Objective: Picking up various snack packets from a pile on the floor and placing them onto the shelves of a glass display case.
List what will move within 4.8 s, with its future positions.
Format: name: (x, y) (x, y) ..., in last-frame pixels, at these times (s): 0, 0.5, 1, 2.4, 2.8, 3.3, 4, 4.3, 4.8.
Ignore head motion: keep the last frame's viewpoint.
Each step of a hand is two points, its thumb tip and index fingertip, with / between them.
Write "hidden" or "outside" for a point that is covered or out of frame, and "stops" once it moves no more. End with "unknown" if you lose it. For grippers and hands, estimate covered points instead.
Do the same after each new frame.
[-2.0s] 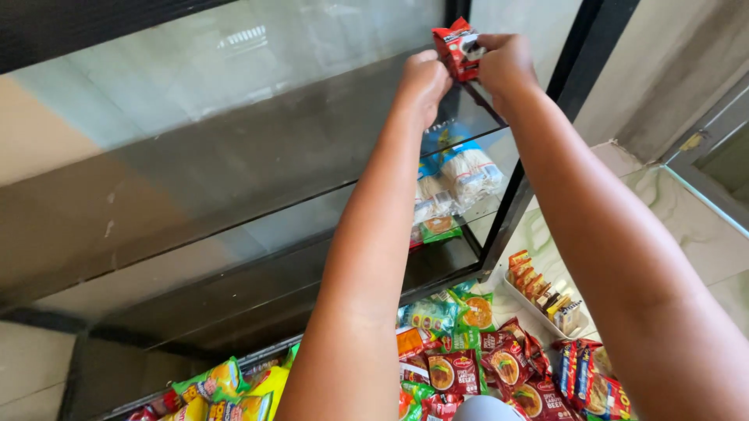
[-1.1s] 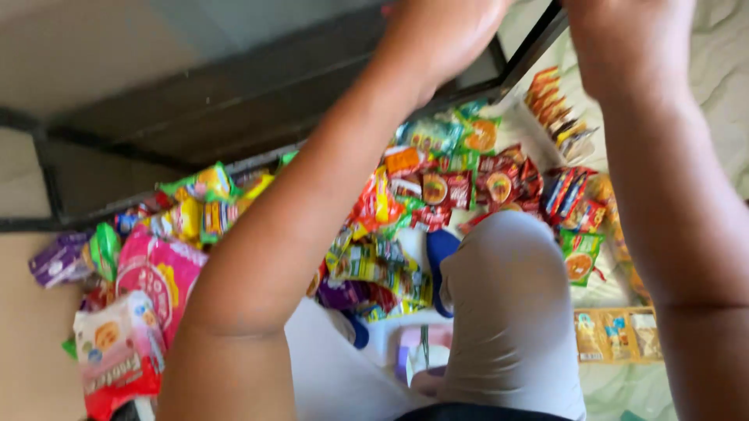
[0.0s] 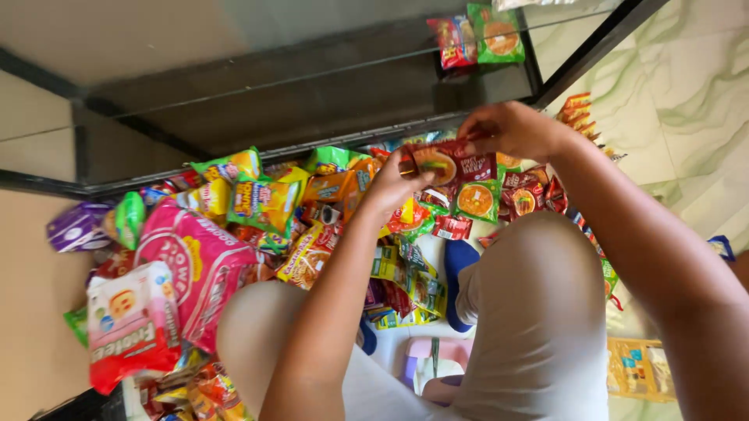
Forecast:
dark red spicy beef noodle packet: (449, 165) (392, 179) (377, 180) (366, 212) (387, 205) (395, 185) (381, 194) (388, 190) (386, 188)
left hand: (432, 173)/(416, 150) (370, 187)/(363, 175) (342, 174)/(347, 176) (334, 172)/(337, 169) (377, 184)/(349, 155) (387, 188)/(383, 174) (375, 184)/(370, 170) (373, 180)/(369, 172) (373, 180)/(372, 177)
right hand: (467, 156)/(460, 144) (433, 161)/(428, 158) (417, 163)/(410, 162) (409, 173)/(400, 162) (404, 196)/(403, 188) (412, 171)/(405, 156) (400, 203)/(391, 183) (403, 190)/(394, 175) (404, 189)/(394, 166)

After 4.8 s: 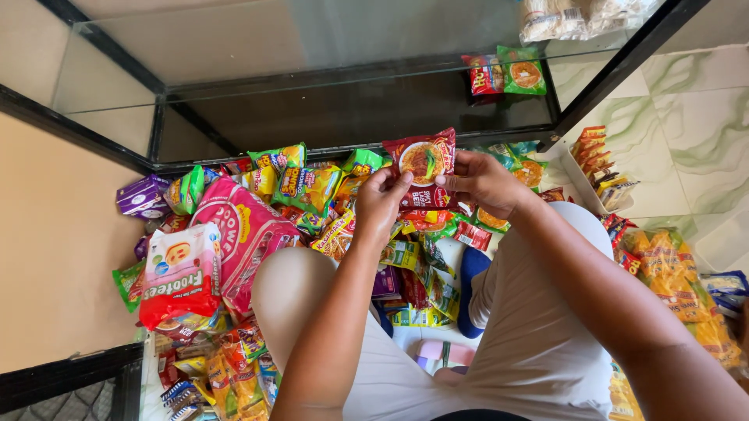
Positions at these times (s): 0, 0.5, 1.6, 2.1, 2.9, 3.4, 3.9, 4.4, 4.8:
dark red spicy beef noodle packet: (424, 171) (420, 179) (416, 181) (418, 166) (421, 169) (422, 162) (454, 162) (473, 140) (490, 103)
left hand: (409, 173)/(408, 173) (411, 169)/(406, 158) (407, 165)/(405, 164) (410, 171)/(402, 158) (401, 171)/(408, 164) (411, 169)/(411, 164) (438, 186)/(431, 171) (456, 164)/(448, 156) (470, 130)/(467, 120)
right hand: (438, 178)/(429, 160) (435, 178)/(426, 165) (437, 181)/(430, 163) (443, 170)/(432, 152) (443, 171)/(434, 159) (450, 165)/(440, 153) (476, 166)/(465, 153) (489, 152)/(493, 149) (505, 118)/(504, 113)

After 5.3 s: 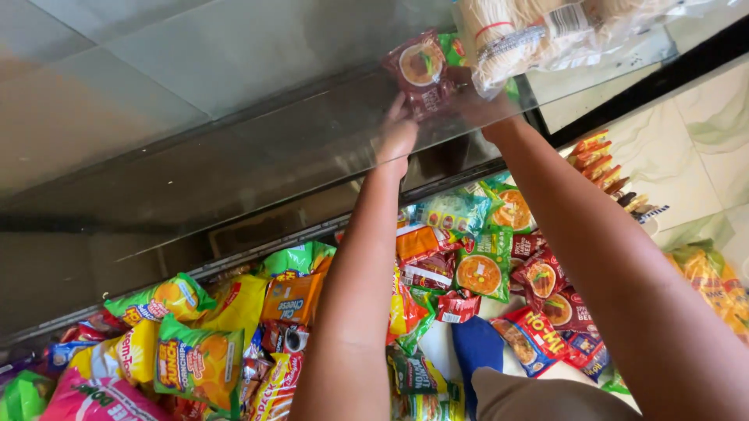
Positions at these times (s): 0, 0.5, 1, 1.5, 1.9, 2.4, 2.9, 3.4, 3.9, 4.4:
dark red spicy beef noodle packet: (423, 77) (412, 79) (392, 85) (402, 84) (406, 109) stops
light blue noodle packet: (452, 213) (452, 213) (452, 213) (440, 218) (435, 225) (399, 290) (400, 270) (345, 192) (342, 125) (363, 93)
left hand: (418, 118)/(410, 89) (409, 125)/(388, 90) (398, 126)/(367, 94) (405, 125)/(374, 89) (398, 175)/(377, 156) (395, 285)/(380, 262) (402, 283)/(388, 264) (351, 208)/(338, 198) (371, 171)/(352, 133) (380, 154)/(379, 112)
right hand: (445, 97)/(439, 81) (428, 119)/(424, 81) (437, 122)/(433, 100) (450, 236)/(452, 202) (454, 246)/(451, 220) (433, 297)/(422, 279) (447, 261)/(441, 256) (443, 227)/(425, 210) (392, 143)/(378, 110) (404, 132)/(392, 98)

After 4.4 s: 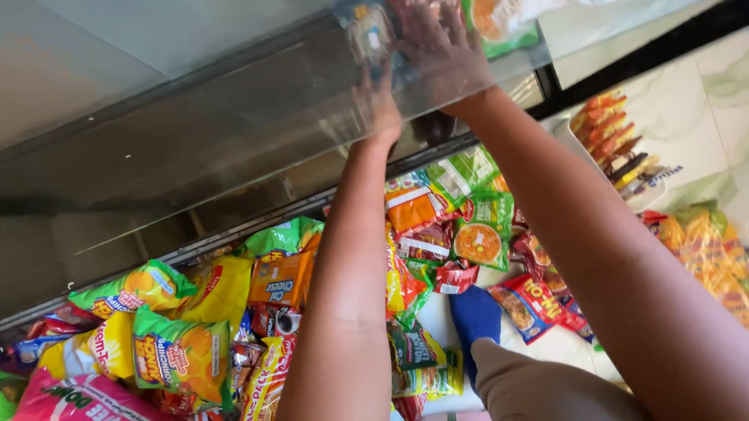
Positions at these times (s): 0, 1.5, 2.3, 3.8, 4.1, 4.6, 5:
light blue noodle packet: (370, 34) (396, 71) stops
large green and yellow Kasalo noodle packet: (460, 173) (477, 297) (393, 398) (406, 392) (421, 335) (483, 279) (544, 124)
left hand: (387, 104)/(386, 56) (478, 313)/(470, 258) outside/(383, 356) outside/(368, 340) (376, 372)/(364, 314) (446, 318)/(426, 269) (494, 166)/(485, 130)
right hand: (415, 78)/(403, 39) (485, 285)/(463, 246) outside/(436, 377) (445, 396)/(430, 336) (455, 348)/(469, 296) (533, 288)/(524, 241) (579, 163)/(598, 141)

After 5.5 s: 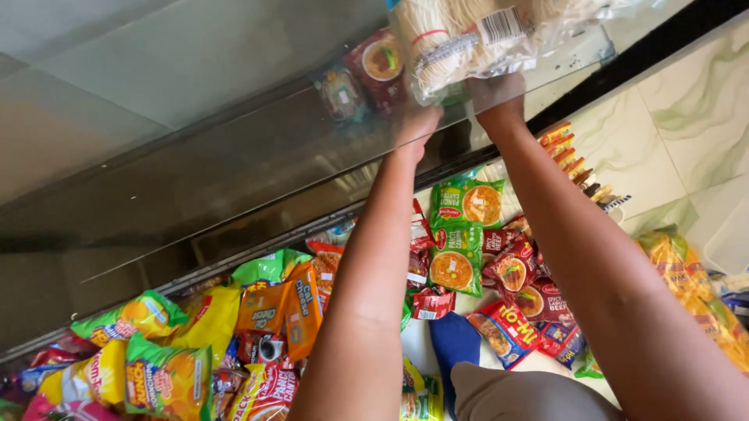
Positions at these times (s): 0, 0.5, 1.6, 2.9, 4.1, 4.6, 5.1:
large green and yellow Kasalo noodle packet: (466, 114) (455, 81) hidden (446, 91) stops
green pancit canton packet: (455, 261) (455, 261) (462, 270) outside outside outside (294, 374)
left hand: (440, 111)/(411, 66) (410, 103)/(396, 61) (448, 268)/(438, 258) outside/(324, 396) outside/(204, 384) (252, 415)/(282, 364) (302, 390)/(298, 338)
right hand: (469, 79)/(478, 65) (456, 108)/(480, 72) (469, 249)/(487, 224) (380, 410)/(371, 354) outside/(301, 386) outside/(312, 370) (364, 369)/(354, 312)

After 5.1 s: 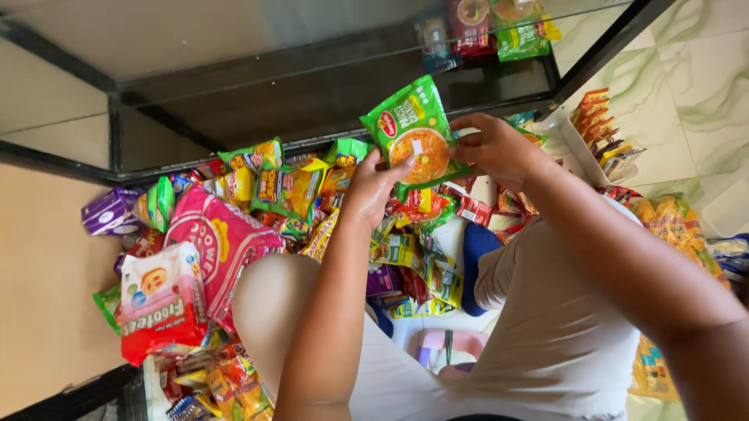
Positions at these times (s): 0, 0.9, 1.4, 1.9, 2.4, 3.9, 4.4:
green pancit canton packet: (415, 137) (499, 78) (506, 66) (518, 54) hidden (497, 27) (497, 27)
green noodle packet with white back stripe: (440, 213) (440, 213) (440, 213) (440, 213) (426, 216) (401, 147) (375, 146)
left hand: (411, 156)/(405, 146) (478, 112)/(472, 89) (495, 65)/(492, 53) (493, 87)/(495, 63) (435, 200)/(436, 192) (362, 148)/(367, 142) (331, 136)/(332, 133)
right hand: (450, 152)/(446, 131) (514, 102)/(518, 82) (522, 55)/(521, 41) (526, 74)/(530, 50) (441, 210)/(437, 194) (433, 118)/(430, 116) (421, 131)/(417, 133)

